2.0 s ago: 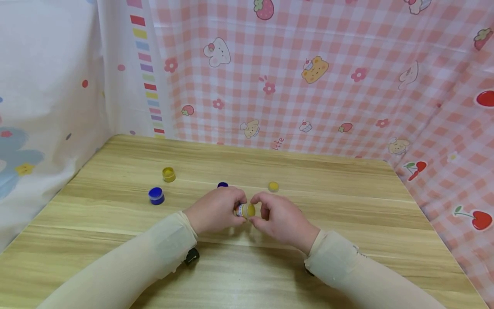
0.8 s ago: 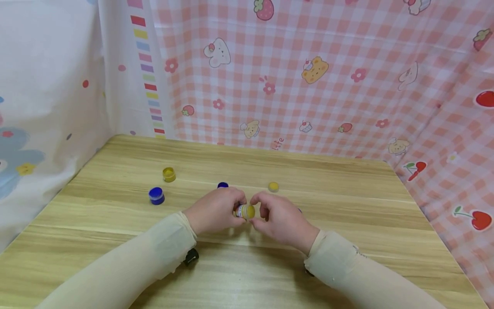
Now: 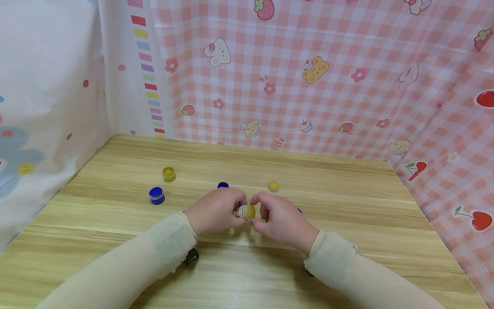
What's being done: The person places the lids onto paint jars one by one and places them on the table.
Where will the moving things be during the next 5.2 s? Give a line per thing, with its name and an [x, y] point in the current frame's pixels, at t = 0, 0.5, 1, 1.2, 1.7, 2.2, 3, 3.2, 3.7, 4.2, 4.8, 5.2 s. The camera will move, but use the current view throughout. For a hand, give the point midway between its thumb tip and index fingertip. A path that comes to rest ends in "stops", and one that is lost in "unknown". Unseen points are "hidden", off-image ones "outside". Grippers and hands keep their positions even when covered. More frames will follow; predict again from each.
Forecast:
yellow paint jar: [242, 211] [242, 212] [242, 212] [241, 212] [241, 212] [242, 212] [218, 205] [211, 203] [206, 206] stops
yellow jar lid: [250, 211] [250, 211] [250, 211] [250, 211] [249, 212] [249, 211] [224, 204] [216, 201] [207, 201] stops
left hand: [243, 214] [243, 214] [243, 214] [243, 214] [244, 215] [244, 214] [224, 210] [217, 209] [209, 207] stops
right hand: [250, 212] [250, 213] [249, 213] [249, 212] [248, 215] [247, 213] [266, 198] [277, 190] [300, 176] [313, 173] [316, 174] unknown

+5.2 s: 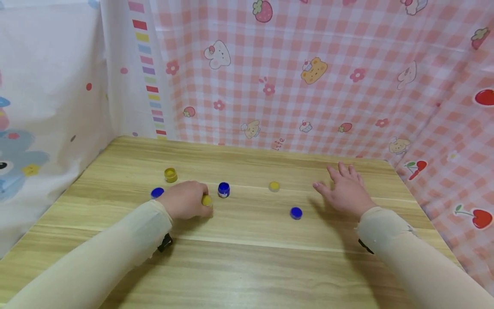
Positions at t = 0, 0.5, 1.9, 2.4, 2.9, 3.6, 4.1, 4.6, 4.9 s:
left hand: [211, 203] [213, 178] [199, 162] [226, 177] [228, 188] [226, 192] stops

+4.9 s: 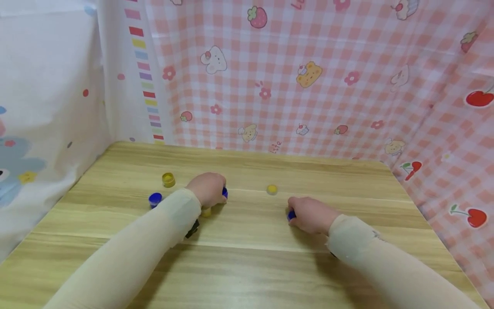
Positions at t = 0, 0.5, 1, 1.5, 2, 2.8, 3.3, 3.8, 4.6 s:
blue paint jar: [225, 193] [225, 194] [225, 194] [225, 194] [223, 194] [232, 183] [242, 188] [249, 196] [251, 200]
blue jar lid: [292, 215] [292, 216] [292, 216] [292, 216] [292, 216] [277, 190] [268, 191] [262, 192] [258, 197]
left hand: [224, 196] [224, 196] [224, 196] [224, 196] [224, 195] [236, 186] [246, 192] [251, 199] [252, 202]
right hand: [287, 217] [288, 217] [287, 216] [287, 216] [287, 217] [272, 191] [264, 190] [258, 192] [254, 197]

